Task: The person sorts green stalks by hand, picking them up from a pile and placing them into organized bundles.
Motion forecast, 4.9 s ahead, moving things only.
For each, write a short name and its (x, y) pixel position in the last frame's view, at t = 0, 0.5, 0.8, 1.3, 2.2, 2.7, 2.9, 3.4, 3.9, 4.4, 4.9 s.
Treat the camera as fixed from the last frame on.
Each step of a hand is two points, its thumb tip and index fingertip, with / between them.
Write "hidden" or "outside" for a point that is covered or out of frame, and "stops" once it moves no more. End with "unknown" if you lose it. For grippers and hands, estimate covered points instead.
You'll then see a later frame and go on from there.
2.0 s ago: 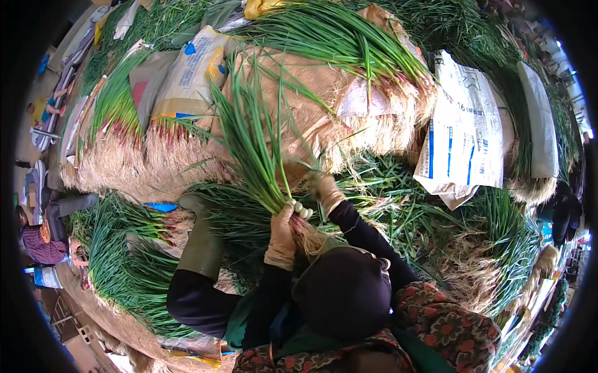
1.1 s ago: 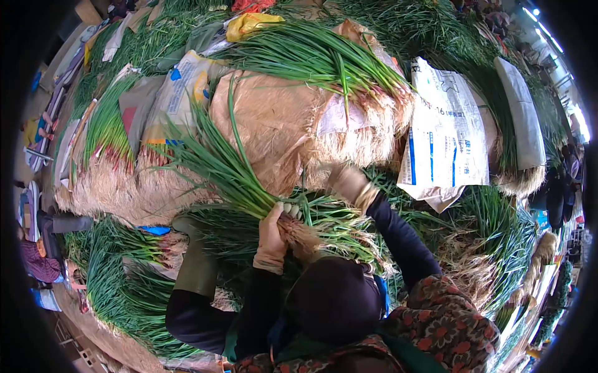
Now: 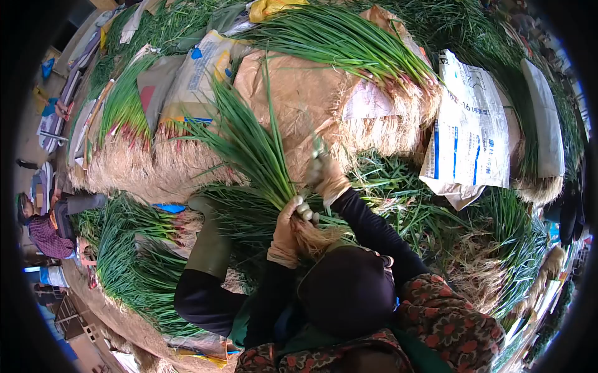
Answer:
bunch of green onions: (271, 179) (256, 156) (261, 164) (269, 175) (266, 182) (264, 188) (273, 182) (274, 185) (256, 167) (270, 171) (273, 173)
forked green onion: hidden hidden hidden (311, 75) (298, 160) (265, 155) (289, 134) (282, 131) hidden hidden hidden
single green onion: hidden hidden hidden hidden (317, 84) (317, 84) (317, 84) (317, 84) (315, 82) (293, 134) (293, 139)
left hand: (294, 198)/(305, 194) (276, 178)/(284, 169) (283, 183)/(296, 177) (293, 189)/(304, 188) (292, 197)/(299, 204) (292, 202)/(300, 203) (292, 194)/(303, 200) (296, 205)/(305, 209) (270, 181)/(284, 177) (296, 186)/(307, 183) (296, 191)/(310, 192)
right hand: (320, 150)/(316, 157) (404, 108)/(404, 98) (370, 116)/(372, 112) (351, 146)/(350, 141) (318, 179)/(316, 175) (293, 185)/(295, 179) (307, 167)/(303, 171) (308, 167)/(309, 175) (347, 114)/(347, 109) (359, 118)/(361, 112) (307, 167)/(308, 167)

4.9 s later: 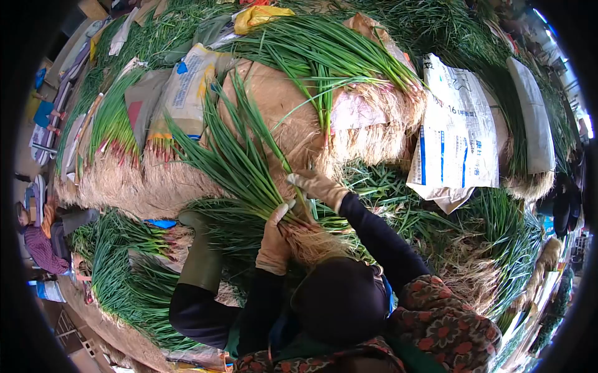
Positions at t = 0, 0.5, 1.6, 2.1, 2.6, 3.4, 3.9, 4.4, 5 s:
bunch of green onions: (259, 188) (252, 182) (257, 192) (256, 195) (257, 196) (239, 190) (262, 174) (241, 169) (246, 178)
left hand: (282, 206)/(295, 206) (270, 203)/(285, 205) (277, 206)/(292, 213) (276, 212)/(284, 218) (272, 224)/(281, 225) (250, 227)/(263, 220) (281, 200)/(292, 194) (236, 201)/(259, 181) (266, 195)/(276, 192)
right hand: (292, 181)/(294, 181) (313, 188)/(317, 184) (310, 181)/(302, 183) (286, 202)/(282, 194) (277, 188)/(274, 180) (301, 171)/(303, 160) (314, 216)/(305, 206) (399, 79)/(386, 66) (357, 140)/(353, 134)

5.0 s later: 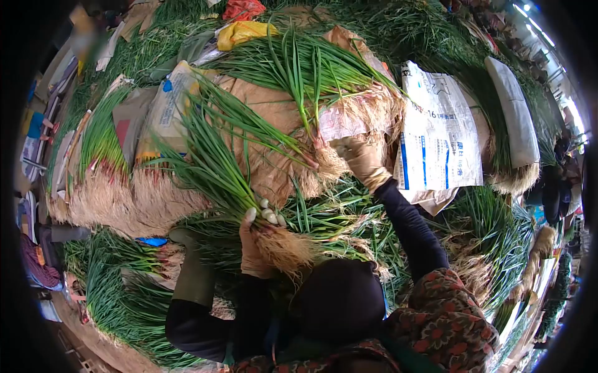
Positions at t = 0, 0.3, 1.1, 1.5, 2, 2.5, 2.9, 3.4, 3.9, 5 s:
bunch of green onions: (234, 193) (230, 199) (235, 202) (237, 205) (244, 203) (234, 207) (238, 201) (246, 200) (240, 202) (238, 204)
single green onion: (299, 98) (299, 98) (299, 98) (299, 98) (299, 98) (299, 98) (299, 98) (299, 98) (299, 98) (285, 168)
left hand: (253, 209)/(263, 206) (252, 216)/(264, 221) (262, 222)/(275, 230) (254, 224)/(270, 230) (265, 220)/(280, 217) (251, 228)/(265, 221) (256, 223)/(271, 215) (264, 221)/(279, 222) (256, 222)/(274, 217) (240, 229)/(260, 213)
right hand: (338, 151)/(334, 146) (304, 176)/(311, 169) (259, 205)/(261, 203) (298, 183)/(304, 179) (285, 206)/(286, 204) (300, 222)/(300, 216) (307, 171)/(314, 169) (277, 197)/(274, 200) (302, 172)/(306, 169) (289, 246)/(288, 243)

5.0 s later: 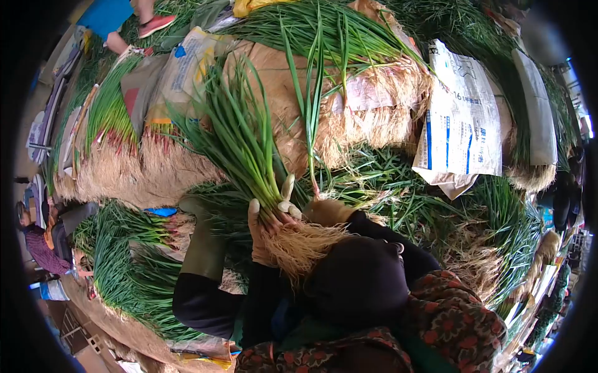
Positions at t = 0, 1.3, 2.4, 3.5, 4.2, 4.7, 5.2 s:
bunch of green onions: (257, 173) (268, 163) (267, 161) (264, 163) (267, 141) (252, 153) (265, 160)
small handful of green onions: hidden hidden hidden (348, 64) (331, 59) (329, 105) (280, 136)
left hand: (258, 201)/(280, 183) (284, 191)/(302, 187) (279, 187)/(302, 181) (270, 194)/(296, 175) (274, 175)/(295, 165) (260, 183)/(284, 170) (281, 187)/(298, 200)
right hand: (306, 219)/(305, 216) (298, 166)/(301, 182) (317, 176)/(311, 167) (344, 105)/(347, 96) (371, 70)/(371, 71) (354, 139)/(350, 136) (298, 180)/(296, 170)

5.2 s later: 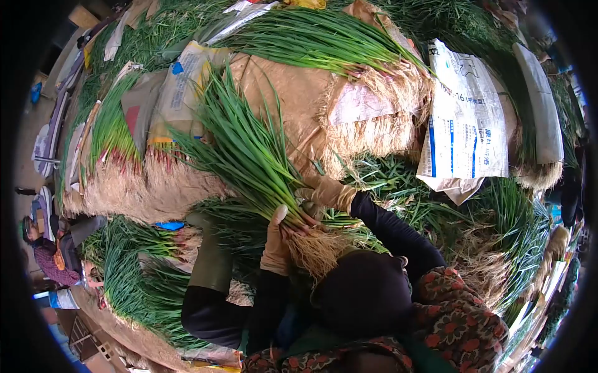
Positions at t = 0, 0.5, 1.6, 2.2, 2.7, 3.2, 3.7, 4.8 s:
bunch of green onions: (264, 179) (264, 170) (265, 166) (246, 180) (248, 168) (256, 170) (253, 181) (227, 205)
left hand: (281, 205)/(298, 218) (279, 197)/(299, 193) (272, 197)/(297, 189) (261, 208)/(284, 200) (253, 209)/(279, 191) (265, 201)/(289, 189) (263, 209)/(288, 200) (236, 228)/(256, 214)
right hand: (299, 196)/(297, 186) (316, 162)/(312, 157) (317, 215)/(306, 203) (311, 210)/(310, 203) (361, 85)/(361, 68) (352, 128)/(349, 114) (308, 209)/(304, 204) (306, 175)/(304, 171)

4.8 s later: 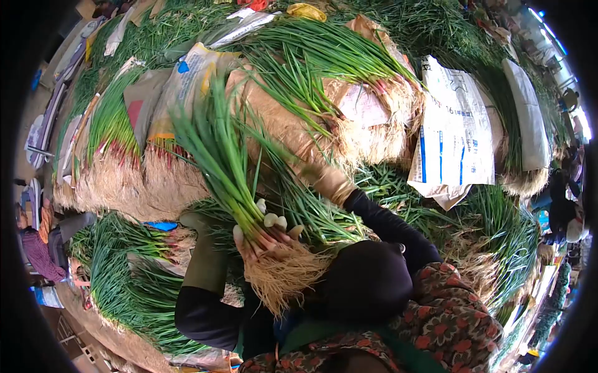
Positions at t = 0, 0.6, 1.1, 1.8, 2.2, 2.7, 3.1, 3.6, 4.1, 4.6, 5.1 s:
bunch of green onions: (238, 196) (260, 188) (258, 188) (253, 195) (259, 189) (236, 148) (246, 169) (257, 174) (253, 170) (269, 170) (266, 175)
thin green onion stalks: hidden hidden (288, 104) (274, 147) (489, 148) hidden hidden hidden hidden hidden hidden
left hand: (245, 219)/(267, 205) (262, 213)/(290, 205) (262, 216)/(287, 206) (257, 219)/(284, 209) (262, 219)/(288, 205) (242, 174)/(266, 165) (254, 197)/(279, 189) (262, 198)/(291, 187) (255, 194)/(280, 178) (281, 190)/(304, 186) (277, 196)/(300, 192)
right hand: (306, 177)/(305, 173) (309, 138)/(304, 123) (305, 119)/(306, 113) (291, 180)/(288, 171) (481, 188)/(481, 182) (475, 212)/(476, 203) (327, 130)/(336, 123) (306, 162)/(299, 171) (313, 160)/(313, 156) (316, 197)/(315, 182) (311, 167)/(310, 160)

